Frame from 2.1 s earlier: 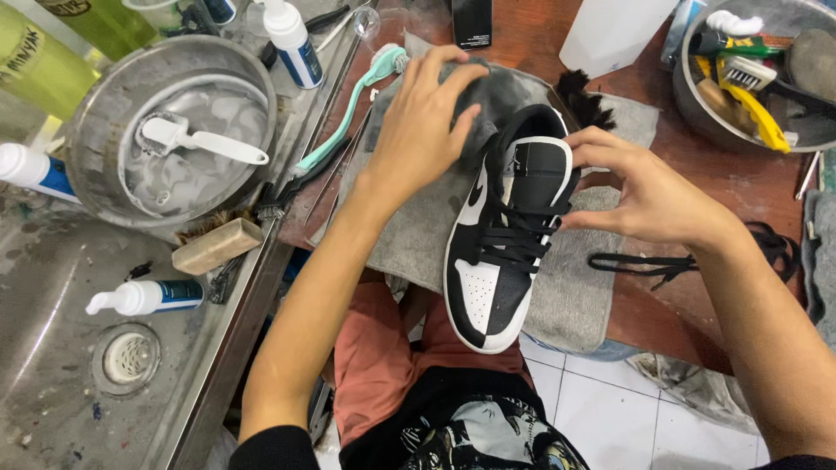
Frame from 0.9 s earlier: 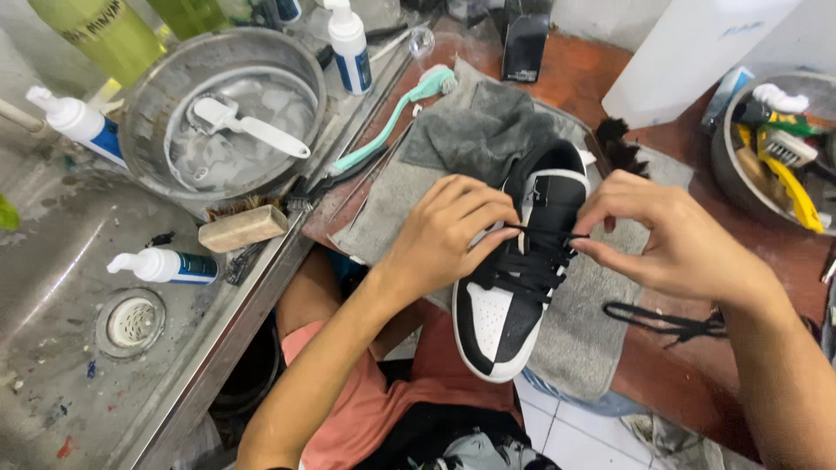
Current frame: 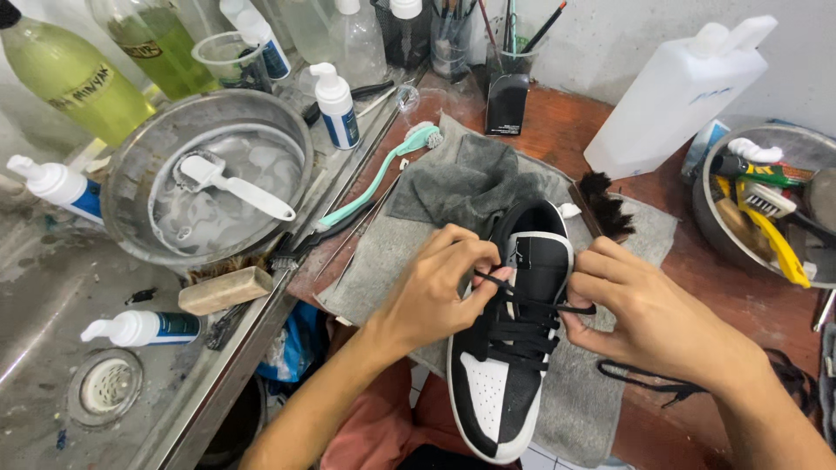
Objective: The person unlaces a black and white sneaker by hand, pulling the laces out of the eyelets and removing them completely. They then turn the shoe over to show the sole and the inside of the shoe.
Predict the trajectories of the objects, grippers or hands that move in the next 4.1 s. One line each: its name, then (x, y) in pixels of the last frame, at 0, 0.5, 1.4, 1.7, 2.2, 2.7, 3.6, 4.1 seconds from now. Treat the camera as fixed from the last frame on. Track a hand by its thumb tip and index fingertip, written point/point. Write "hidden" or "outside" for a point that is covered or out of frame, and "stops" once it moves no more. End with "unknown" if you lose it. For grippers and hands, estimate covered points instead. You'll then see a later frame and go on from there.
black shoelace: (525, 326) (521, 320) (534, 323) (538, 325) (552, 329) (548, 331) (536, 334) (534, 329)
left hand: (498, 272)/(492, 262) (504, 263)/(498, 251) (474, 240)/(452, 237) (536, 326)/(558, 267) (548, 318)/(568, 272) (545, 316)/(559, 272) (511, 312)/(518, 291) (533, 279)/(540, 273)
right hand: (559, 315)/(592, 316) (571, 315)/(592, 313) (599, 293)/(607, 293) (584, 272)/(593, 277) (626, 272)/(636, 293) (639, 271)/(645, 318) (582, 332)/(573, 326) (590, 339)/(570, 297)

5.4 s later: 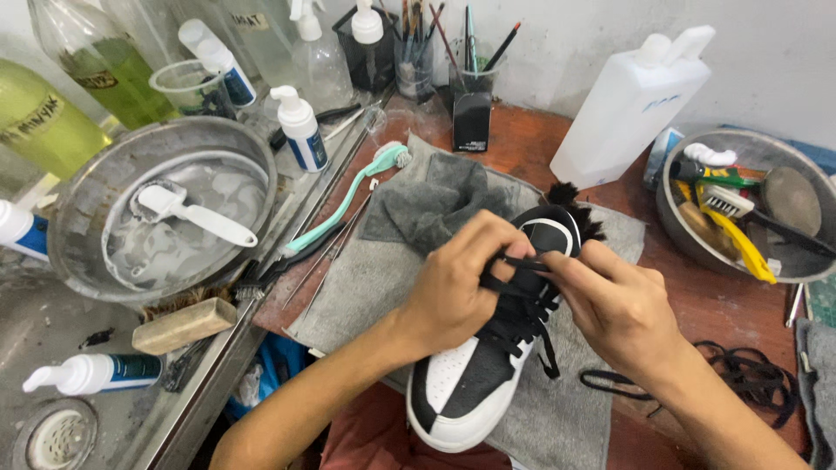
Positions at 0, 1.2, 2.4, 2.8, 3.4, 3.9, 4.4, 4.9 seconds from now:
black and white sneaker: (494, 333) (524, 325) (509, 328) (511, 326) (494, 306) (510, 318) (504, 319) (493, 309)
black shoelace: (517, 307) (538, 333) (527, 326) (524, 322) (521, 293) (529, 311) (516, 302) (513, 309)
dark grey cloth: (435, 200) hidden (694, 148) stops
right hand: (558, 271)/(549, 260) (564, 278)/(564, 276) (568, 276)/(593, 267) (554, 311)/(573, 296) (554, 257)/(548, 251) (552, 257)/(567, 248) (542, 284)/(550, 280) (543, 264)/(542, 264)

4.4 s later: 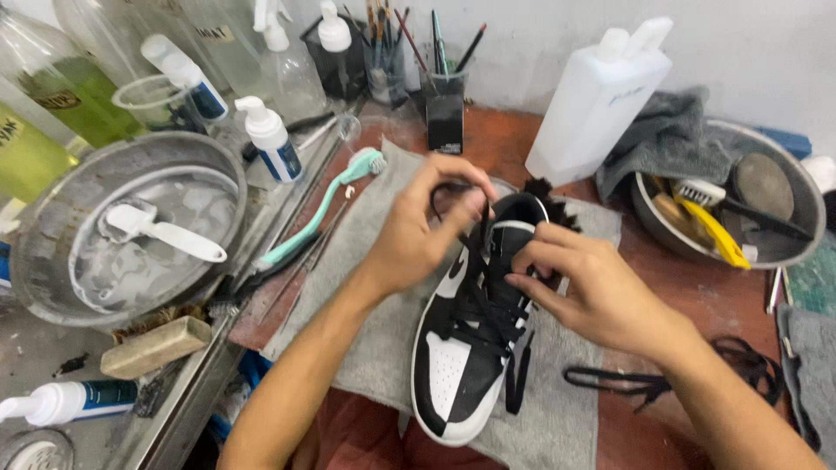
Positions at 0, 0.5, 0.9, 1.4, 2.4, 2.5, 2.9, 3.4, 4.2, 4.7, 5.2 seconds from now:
black shoelace: (486, 303) (483, 311) (483, 316) (466, 295) (496, 299) (500, 297) (505, 303) (503, 301) (500, 305) (500, 309) (506, 303)
left hand: (481, 198)/(480, 176) (490, 263)/(504, 210) (447, 290)/(498, 233) (376, 222)/(401, 165) (463, 309)/(483, 254) (465, 308)/(482, 253) (473, 309)/(477, 266) (479, 307)/(477, 267) (479, 307)/(481, 259) stops
right hand: (515, 283)/(522, 279) (516, 263)/(515, 263) (547, 217)/(547, 214) (506, 305)/(515, 298) (502, 264)/(509, 252) (517, 246)/(522, 248) (538, 237)/(539, 252) (565, 217)/(572, 281) (531, 275)/(537, 288) (504, 314)/(502, 278) (532, 286)/(537, 295)

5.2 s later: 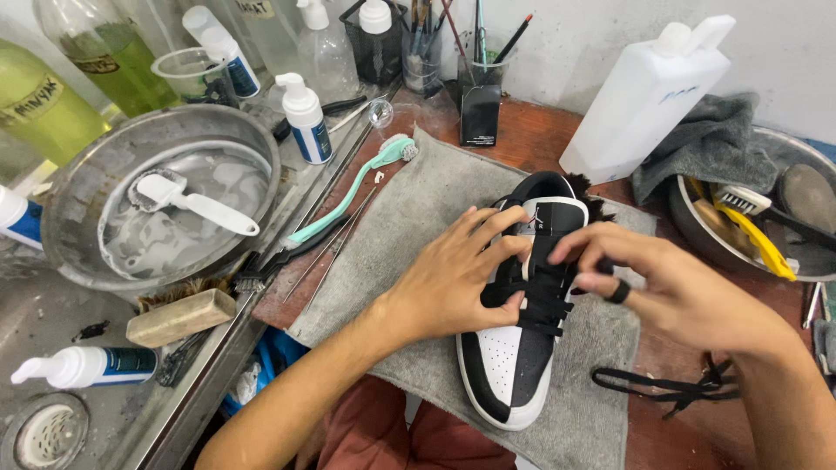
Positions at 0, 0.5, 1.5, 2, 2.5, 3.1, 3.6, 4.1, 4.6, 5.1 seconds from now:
black shoelace: (549, 298) (547, 299) (535, 309) (527, 293) (522, 305) (533, 308) (551, 334) (548, 329) (516, 293) (536, 312)
left hand: (520, 298)/(526, 253) (521, 296)/(524, 253) (510, 280)/(494, 278) (377, 203)/(379, 234) (453, 296)/(461, 283) (458, 278)/(461, 236) (548, 296)/(543, 279) (553, 297)/(548, 281) (456, 263)/(448, 247) (542, 290)/(536, 281)
right hand: (578, 282)/(581, 292) (584, 251)/(583, 263) (552, 320)/(563, 295) (547, 312)/(556, 296) (544, 310)/(555, 295) (605, 294)/(582, 285) (556, 293)/(553, 286) (567, 285)/(562, 272) (566, 287)/(569, 277) (564, 288)/(568, 278)

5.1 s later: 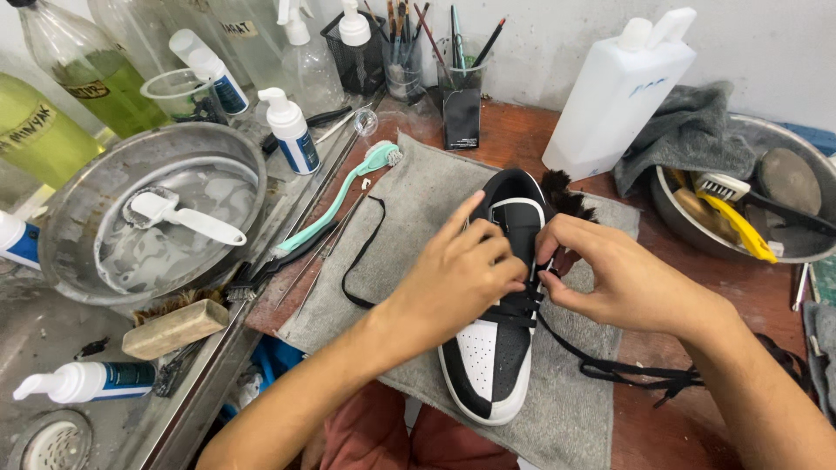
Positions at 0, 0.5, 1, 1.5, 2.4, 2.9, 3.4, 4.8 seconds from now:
black shoelace: (515, 305) (494, 295) (498, 299) (465, 294) (501, 293) (507, 294) (505, 302) (480, 299)
left hand: (520, 283)/(513, 275) (452, 252)/(450, 222) (477, 257)/(475, 248) (421, 270)/(423, 231) (508, 222)/(522, 219) (519, 271)/(524, 216) (491, 283)/(510, 245) (468, 296)/(461, 294)
right hand: (541, 280)/(544, 270) (539, 279)/(542, 269) (541, 281)/(546, 270) (508, 306)/(526, 288) (512, 281)/(515, 252) (523, 249)/(514, 244) (516, 282)/(515, 259) (521, 315)/(522, 289)

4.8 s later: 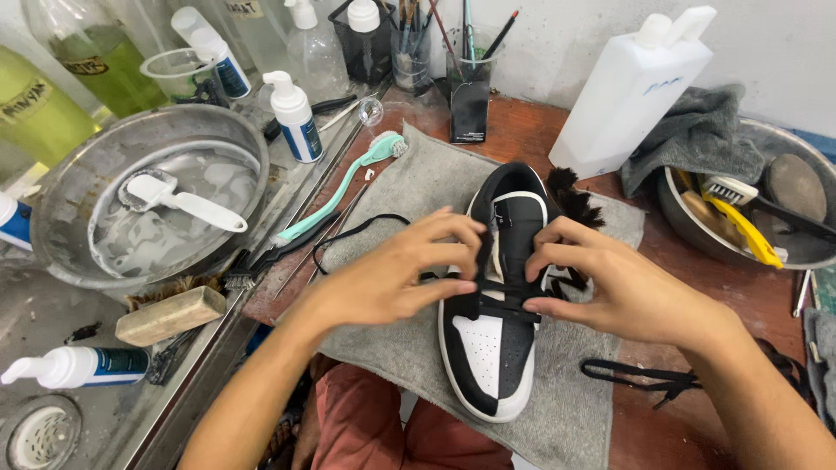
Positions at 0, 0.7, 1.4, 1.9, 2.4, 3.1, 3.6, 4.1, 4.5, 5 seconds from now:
black shoelace: (489, 295) (478, 288) (481, 290) (500, 302) (474, 284) (464, 282) (416, 276) (503, 306) stops
left hand: (477, 291)/(469, 289) (452, 251)/(443, 235) (438, 283)/(465, 258) (513, 292)/(516, 278) (444, 238)/(440, 212) (429, 233)/(436, 198) (392, 232)/(407, 214) (477, 299)/(484, 270) (472, 302)/(477, 273) (474, 302)/(477, 273)
right hand: (528, 312)/(529, 287) (524, 311)/(530, 283) (529, 310)/(536, 286) (524, 311)/(526, 286) (523, 312)/(530, 289) (525, 313)/(533, 290) (523, 312)/(529, 295) (540, 316)/(541, 319) (568, 227)/(557, 286) (536, 280)/(535, 304)

